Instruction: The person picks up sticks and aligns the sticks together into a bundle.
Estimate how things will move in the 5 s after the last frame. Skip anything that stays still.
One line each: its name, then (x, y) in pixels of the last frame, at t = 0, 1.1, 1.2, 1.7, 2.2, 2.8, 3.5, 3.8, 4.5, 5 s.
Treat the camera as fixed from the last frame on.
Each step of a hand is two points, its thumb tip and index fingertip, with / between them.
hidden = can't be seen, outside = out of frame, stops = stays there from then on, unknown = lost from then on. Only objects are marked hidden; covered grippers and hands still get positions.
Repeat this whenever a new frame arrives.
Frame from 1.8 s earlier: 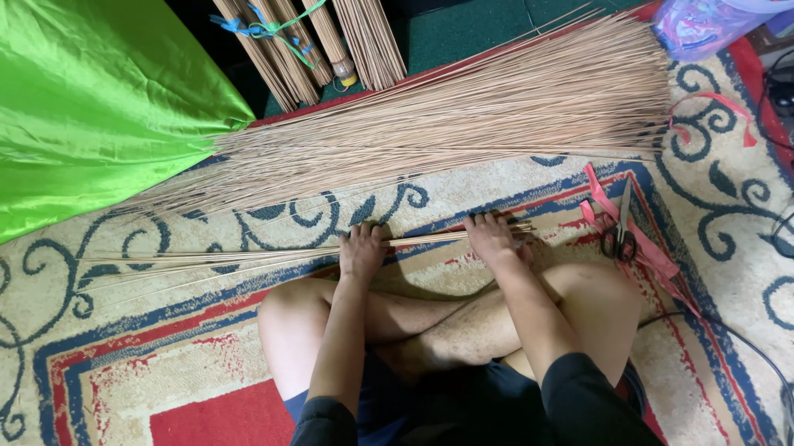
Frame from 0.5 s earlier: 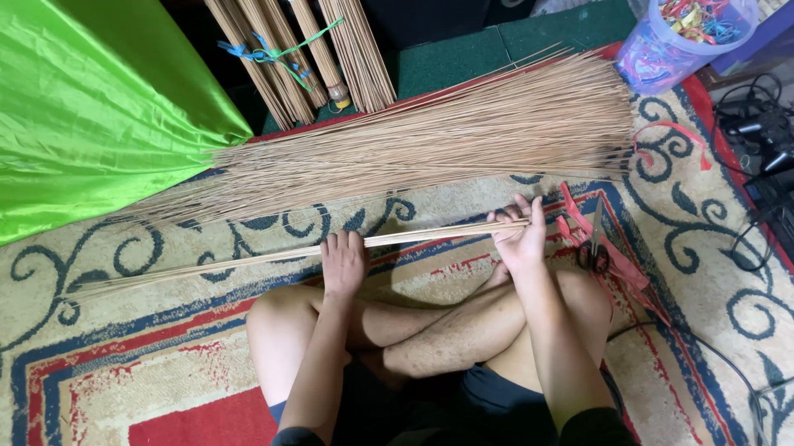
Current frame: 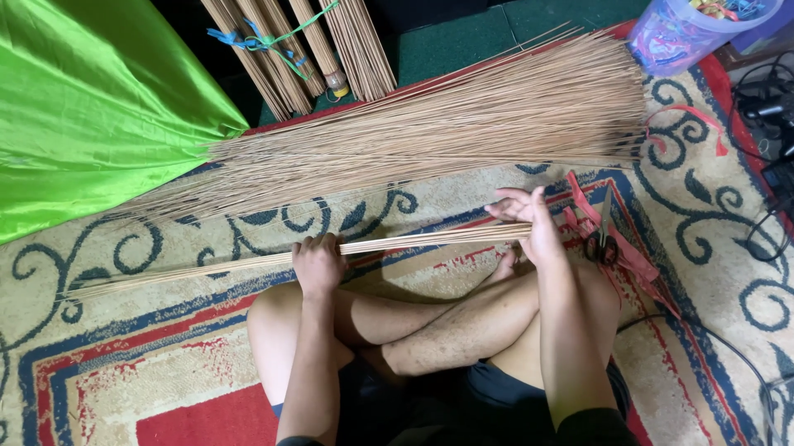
small bundle of thin sticks: (301, 254) (307, 251) (312, 249) (323, 247) (337, 241) (319, 243) (307, 256) (314, 258) (292, 259) (311, 255)
left hand: (342, 237)/(334, 249) (339, 238)/(333, 245) (339, 235)/(332, 244) (345, 240)/(333, 245) (339, 232)/(328, 242) (334, 225)/(327, 240) (345, 233)/(335, 248) (356, 238)/(347, 250) (361, 248)/(346, 246) (380, 247)/(355, 247)
right hand: (547, 186)/(498, 190) (486, 214)/(486, 223) (490, 209)/(490, 217) (553, 186)/(536, 189) (577, 192)/(553, 194) (468, 215)/(478, 240) (481, 182)/(486, 194) (525, 187)/(518, 182) (489, 215)/(495, 241) (533, 185)/(514, 182)

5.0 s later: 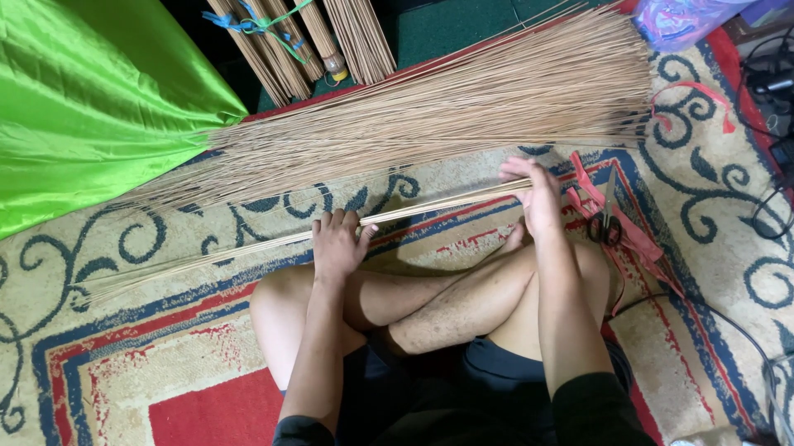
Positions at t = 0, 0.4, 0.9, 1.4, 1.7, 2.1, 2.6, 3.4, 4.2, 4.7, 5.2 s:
single thin stick: hidden hidden hidden hidden hidden hidden (364, 200) (362, 209) (293, 252) (317, 239) (344, 234)
left hand: (378, 228)/(353, 229) (375, 228)/(351, 230) (376, 226)/(359, 221) (372, 228)/(363, 227) (377, 238)/(363, 224) (356, 216)/(349, 207) (348, 205)/(347, 205) (309, 220)/(303, 228) (358, 231)/(350, 234) (379, 245)/(372, 245) (372, 235)/(365, 238)
right hand: (530, 162)/(512, 160) (515, 162)/(475, 178) (477, 208)/(485, 205) (476, 219)/(474, 211) (477, 227)/(479, 210) (468, 221)/(475, 209) (467, 211)/(467, 187) (490, 209)/(487, 210) (471, 216)/(475, 215) (460, 237)/(468, 242) (466, 214)/(471, 219)

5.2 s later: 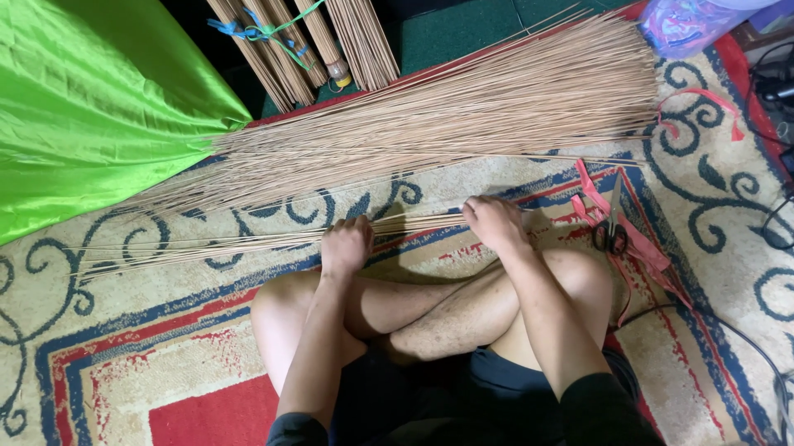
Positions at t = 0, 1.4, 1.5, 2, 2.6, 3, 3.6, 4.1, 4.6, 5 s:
single thin stick: (341, 228) (418, 216) (415, 196) (418, 206) (453, 207) (383, 218) (313, 222) (306, 222) (307, 223) hidden
left hand: (368, 230)/(361, 232) (365, 229)/(359, 228) (353, 224)/(348, 226) (360, 222)/(357, 226) (346, 219)/(338, 227) (345, 217)/(337, 225) (359, 223)/(356, 225) (350, 226)/(345, 226) (345, 222)/(342, 224) (359, 236)/(347, 226)
right hand: (461, 210)/(466, 215) (457, 220)/(461, 223) (472, 202)/(478, 206) (463, 209)/(468, 211) (465, 209)/(468, 208) (464, 209)/(469, 209) (466, 209)/(467, 210) (460, 228)/(458, 220) (464, 225)/(457, 219) (462, 232)/(453, 213)

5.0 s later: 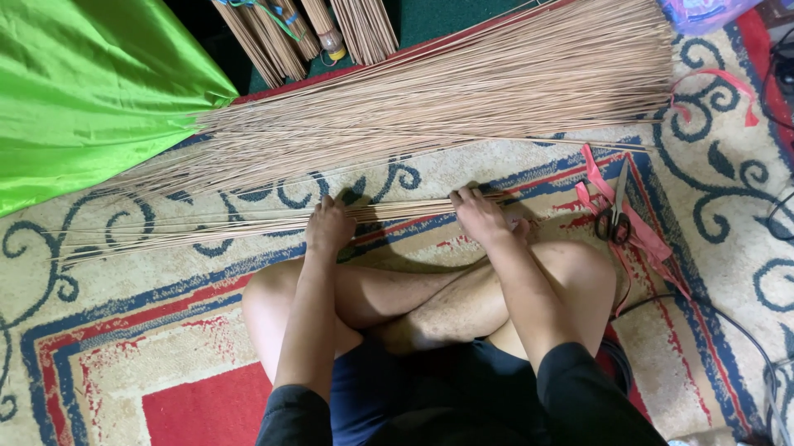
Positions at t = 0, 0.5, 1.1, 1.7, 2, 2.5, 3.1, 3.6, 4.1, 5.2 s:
single thin stick: hidden hidden hidden hidden (362, 183) (359, 203) (366, 210) (371, 209) (343, 210) (295, 209)
left hand: (354, 222)/(340, 212) (360, 213)/(357, 212) (361, 204)/(343, 179) (346, 198)/(346, 195) (335, 214)/(331, 204) (355, 211)/(355, 201) (354, 219)/(350, 220) (375, 216)/(369, 218) (376, 207)/(369, 211) (360, 202)/(356, 205)
right hand: (461, 220)/(452, 199) (476, 204)/(468, 194) (450, 208)/(465, 190) (458, 211)/(463, 202) (459, 213)/(460, 195) (460, 218)/(458, 197) (449, 203)/(443, 198) (441, 197)/(442, 195) stops

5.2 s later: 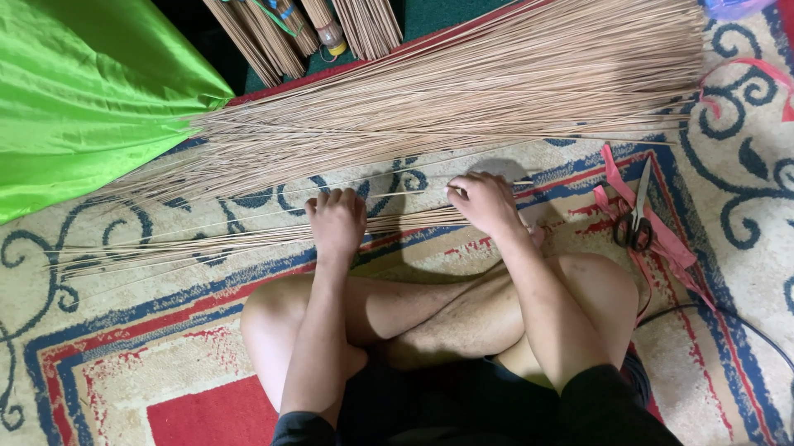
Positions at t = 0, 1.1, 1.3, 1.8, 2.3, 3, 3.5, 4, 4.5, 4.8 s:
single thin stick: (292, 211) (333, 199) (353, 191) (364, 195) (362, 202) (389, 199) (412, 178) (413, 190) (393, 194) (383, 194)
left hand: (357, 202)/(353, 205) (355, 199)/(351, 205) (352, 200)/(349, 204) (358, 201)/(352, 207) (369, 205)/(364, 210) (381, 210)/(378, 210) (360, 204)/(359, 207) (370, 208)/(367, 209) (357, 202)/(351, 205) (353, 205)/(349, 208)
right hand: (446, 192)/(448, 194) (444, 191)/(445, 189) (458, 179)/(462, 179) (442, 192)/(442, 192) (441, 195)/(444, 192) (445, 193)/(454, 194) (473, 181)/(483, 184) (453, 191)/(461, 197) (449, 190)/(447, 191) (448, 190)/(449, 190)

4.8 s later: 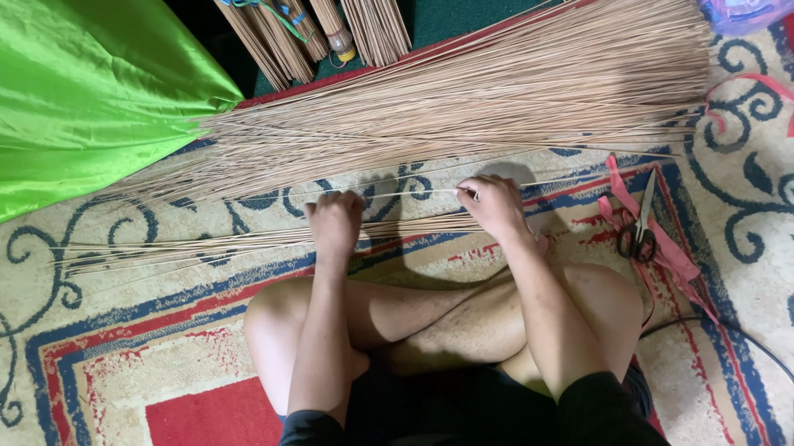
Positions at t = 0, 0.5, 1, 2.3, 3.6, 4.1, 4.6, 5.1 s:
single thin stick: (391, 195) (416, 185) (372, 201) (304, 214) (297, 223) hidden hidden hidden
left hand: (361, 205)/(356, 207) (349, 197)/(343, 205) (368, 204)/(359, 208) (367, 208)/(361, 210) (373, 213)/(375, 212) (390, 235)/(390, 215) (387, 223)/(391, 219) (389, 225)/(383, 215)
right hand: (455, 192)/(456, 192) (455, 188)/(456, 188) (451, 193)/(449, 191) (455, 193)/(453, 190) (468, 209)/(462, 207) (468, 234)/(471, 203) (467, 229)/(468, 222) (471, 226)/(471, 216)

